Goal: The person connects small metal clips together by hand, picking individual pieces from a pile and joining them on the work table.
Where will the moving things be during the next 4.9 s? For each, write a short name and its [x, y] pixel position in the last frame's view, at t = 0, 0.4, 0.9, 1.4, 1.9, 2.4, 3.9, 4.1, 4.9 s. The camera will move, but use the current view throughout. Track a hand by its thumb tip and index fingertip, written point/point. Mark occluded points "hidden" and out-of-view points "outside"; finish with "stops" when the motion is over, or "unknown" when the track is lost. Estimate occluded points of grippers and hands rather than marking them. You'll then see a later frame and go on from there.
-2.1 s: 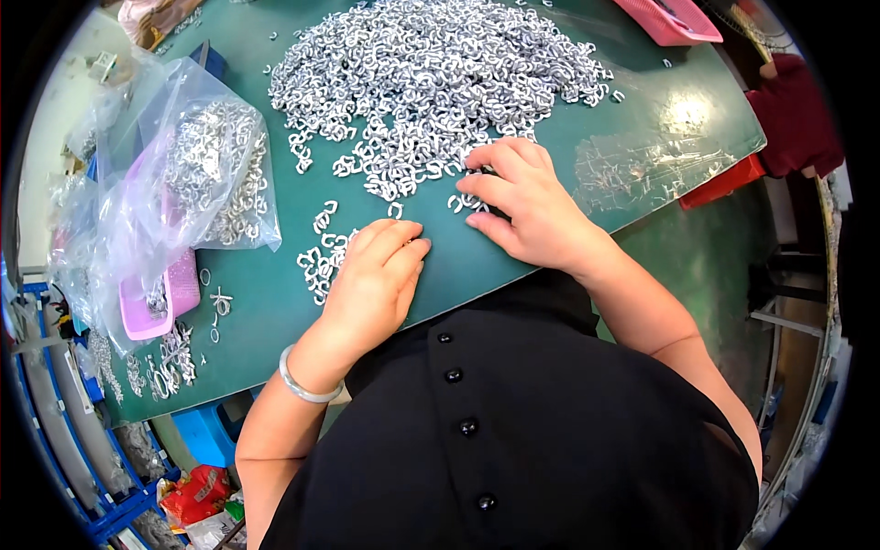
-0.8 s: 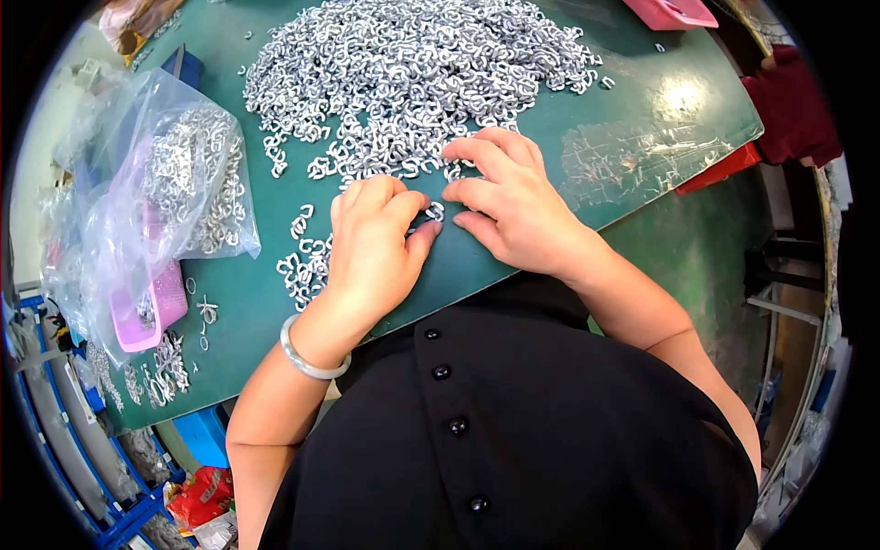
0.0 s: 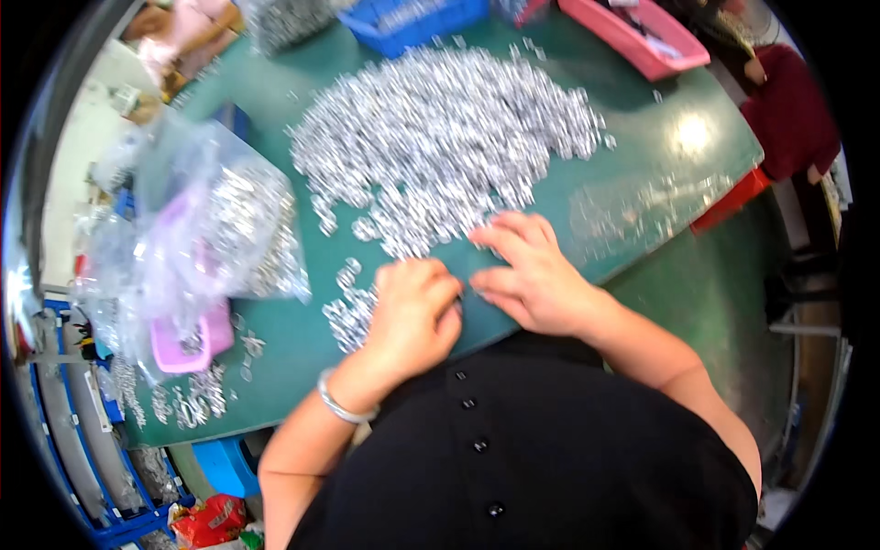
silver U-shaped metal clip: hidden [506, 249] [506, 249] [505, 248] [489, 272] [478, 277] [445, 274] [432, 281] hidden
left hand: [452, 310]/[459, 289] [481, 313]/[490, 284] [455, 314]/[465, 296] [448, 314]/[458, 293] [481, 290]/[478, 261] [472, 284]/[468, 273] [437, 281]/[447, 260] [420, 279]/[437, 264] [390, 313]/[387, 298]
right hand: [493, 292]/[482, 274] [548, 211]/[585, 120] [528, 259]/[525, 241] [513, 261]/[514, 244] [509, 276]/[502, 263] [509, 275]/[511, 273] [457, 286]/[460, 277] [447, 290]/[446, 278] [452, 269]/[452, 264]

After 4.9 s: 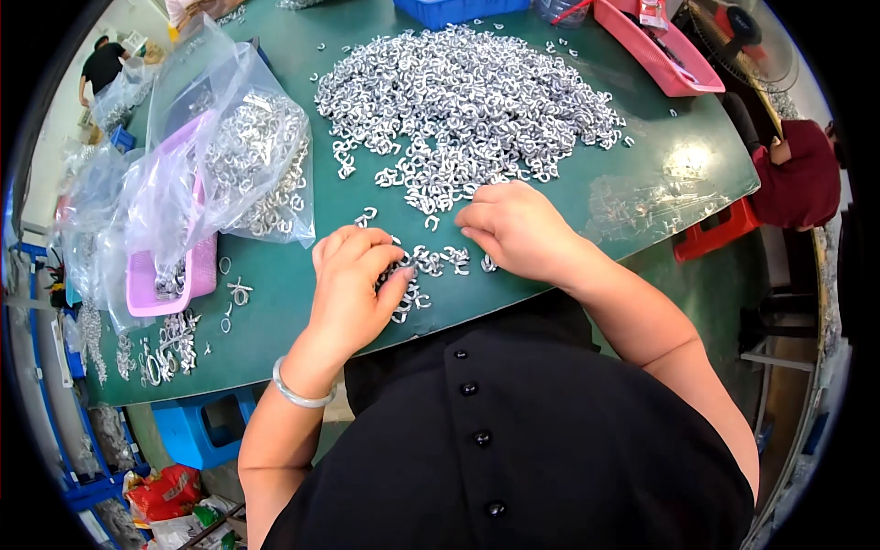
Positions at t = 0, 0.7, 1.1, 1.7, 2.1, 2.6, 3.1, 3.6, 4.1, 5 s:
left hand: [396, 271]/[397, 254] [414, 219]/[418, 210] [404, 234]/[407, 228] [406, 227]/[410, 216] [397, 235]/[403, 226] [393, 227]/[393, 210] [390, 228]/[388, 213] [391, 231]/[392, 209] [377, 233]/[395, 219] [362, 205]/[378, 191]
right hand: [468, 232]/[468, 227] [455, 220]/[454, 214] [456, 221]/[466, 219] [458, 233]/[463, 226] [452, 232]/[459, 230] [444, 223]/[442, 218] [427, 225]/[428, 212] [424, 218]/[425, 218] [430, 249]/[439, 249] [432, 207]/[409, 193]

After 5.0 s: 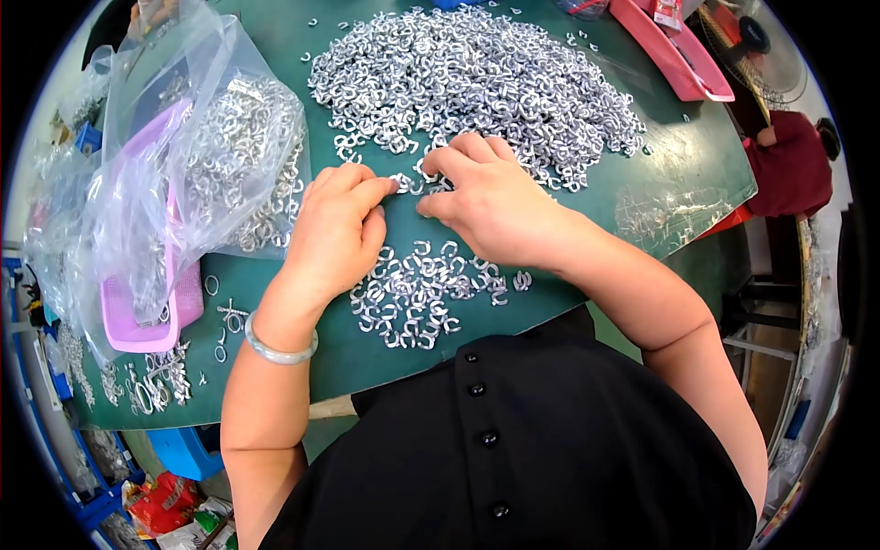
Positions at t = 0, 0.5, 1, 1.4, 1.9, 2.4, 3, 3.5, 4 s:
left hand: [373, 209]/[392, 193] [373, 200]/[378, 183] [379, 203]/[375, 194] [371, 205]/[371, 199] [369, 214]/[383, 192] [398, 221]/[416, 194] [404, 228]/[408, 205] [417, 231]/[415, 193] [427, 249]/[427, 233]
right hand: [453, 212]/[427, 197] [426, 193]/[413, 182] [414, 181]/[406, 174] [414, 181]/[405, 174] [444, 182]/[427, 181] [450, 206]/[448, 199] [449, 196]/[445, 197] [439, 203]/[433, 200] [467, 210]/[465, 199]

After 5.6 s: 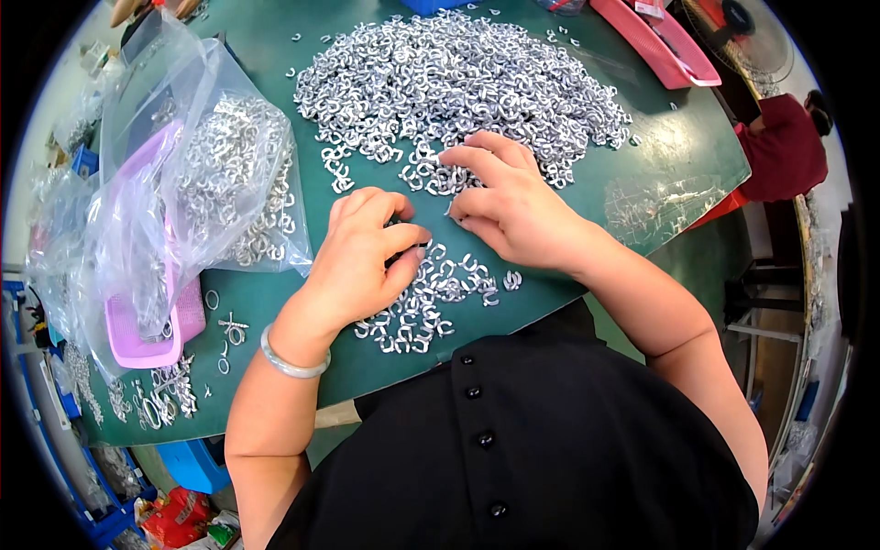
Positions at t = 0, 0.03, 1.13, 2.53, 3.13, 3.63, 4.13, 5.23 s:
silver U-shaped metal clip: hidden hidden [470, 207] [470, 207] [468, 229] [463, 230] [453, 230] hidden
left hand: [411, 255]/[421, 238] [411, 254]/[421, 240] [439, 273]/[449, 235] [451, 279]/[455, 256] [443, 256]/[453, 229] [443, 254]/[449, 230] [444, 245]/[443, 230] [428, 272]/[421, 257]
right hand: [472, 213]/[457, 199] [473, 218]/[458, 202] [482, 224]/[472, 211] [493, 227]/[493, 210] [484, 236]/[479, 220] [469, 240]/[471, 224] [460, 234]/[467, 228] [513, 225]/[503, 214]

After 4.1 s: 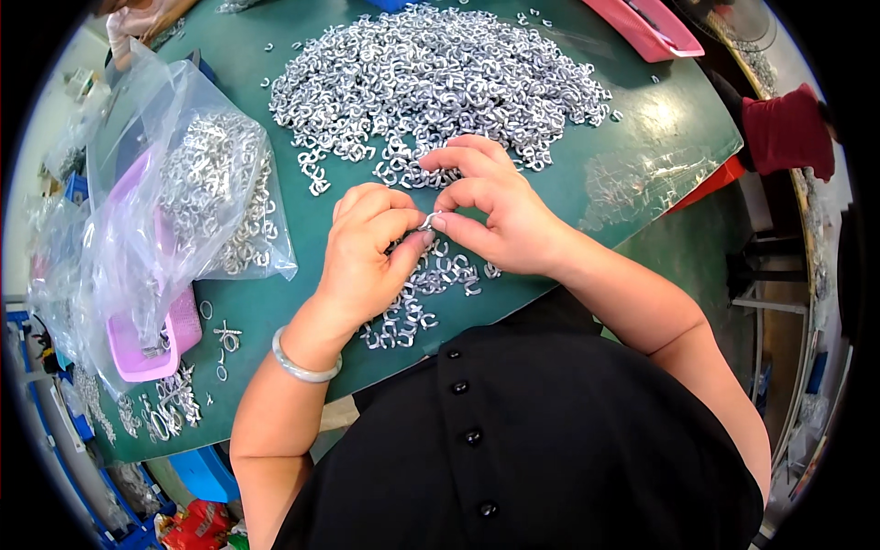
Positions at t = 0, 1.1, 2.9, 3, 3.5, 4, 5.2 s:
small bunch of silver metal clips: [418, 290] [418, 290] [418, 290] [418, 290] [381, 289] [377, 278] [382, 287]
left hand: [424, 237]/[420, 223] [410, 265]/[401, 251] [454, 299]/[461, 246] [432, 321]/[422, 253] [404, 333]/[349, 237] [401, 319]/[331, 219] [398, 303]/[365, 223]
right hand: [438, 225]/[445, 218] [493, 212]/[482, 201] [581, 176]/[588, 88] [511, 266]/[483, 212] [423, 317]/[373, 252] [399, 310]/[344, 221] [399, 293]/[360, 255]

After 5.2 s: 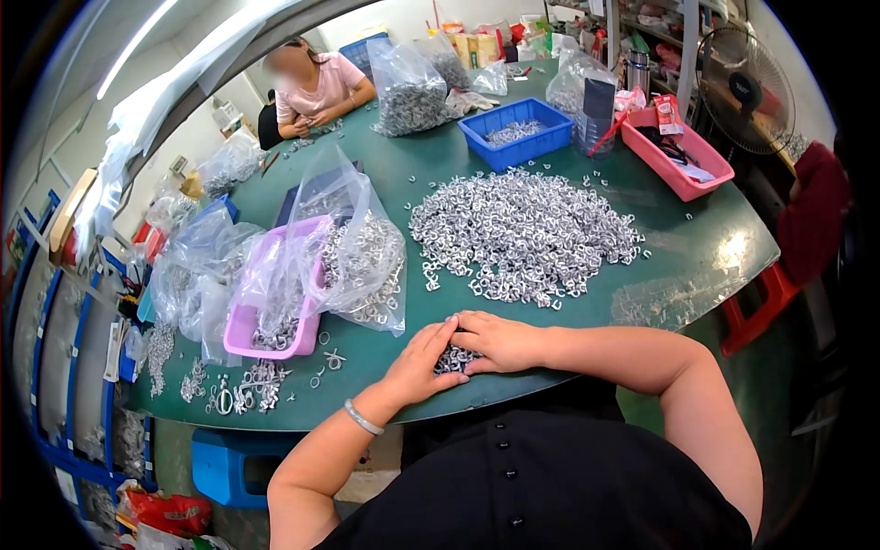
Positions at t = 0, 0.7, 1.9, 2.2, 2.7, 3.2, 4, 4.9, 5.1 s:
small bunch of silver metal clips: [455, 360] [459, 358] [465, 364] [463, 360] [461, 355] [462, 350] [450, 339] [427, 322] [423, 314]
left hand: [464, 380]/[455, 317] [463, 374]/[457, 319] [465, 377]/[456, 332] [467, 371]/[460, 338] [461, 362]/[452, 343] [460, 357]/[451, 340] [458, 342]/[448, 331] [404, 296]/[429, 308] [397, 299]/[424, 296]
right hand: [466, 372]/[446, 339] [471, 371]/[451, 342] [482, 377]/[461, 344] [478, 371]/[461, 346] [470, 371]/[455, 340] [466, 365]/[456, 336] [462, 340]/[451, 327] [428, 312]/[427, 308] [410, 310]/[415, 304]

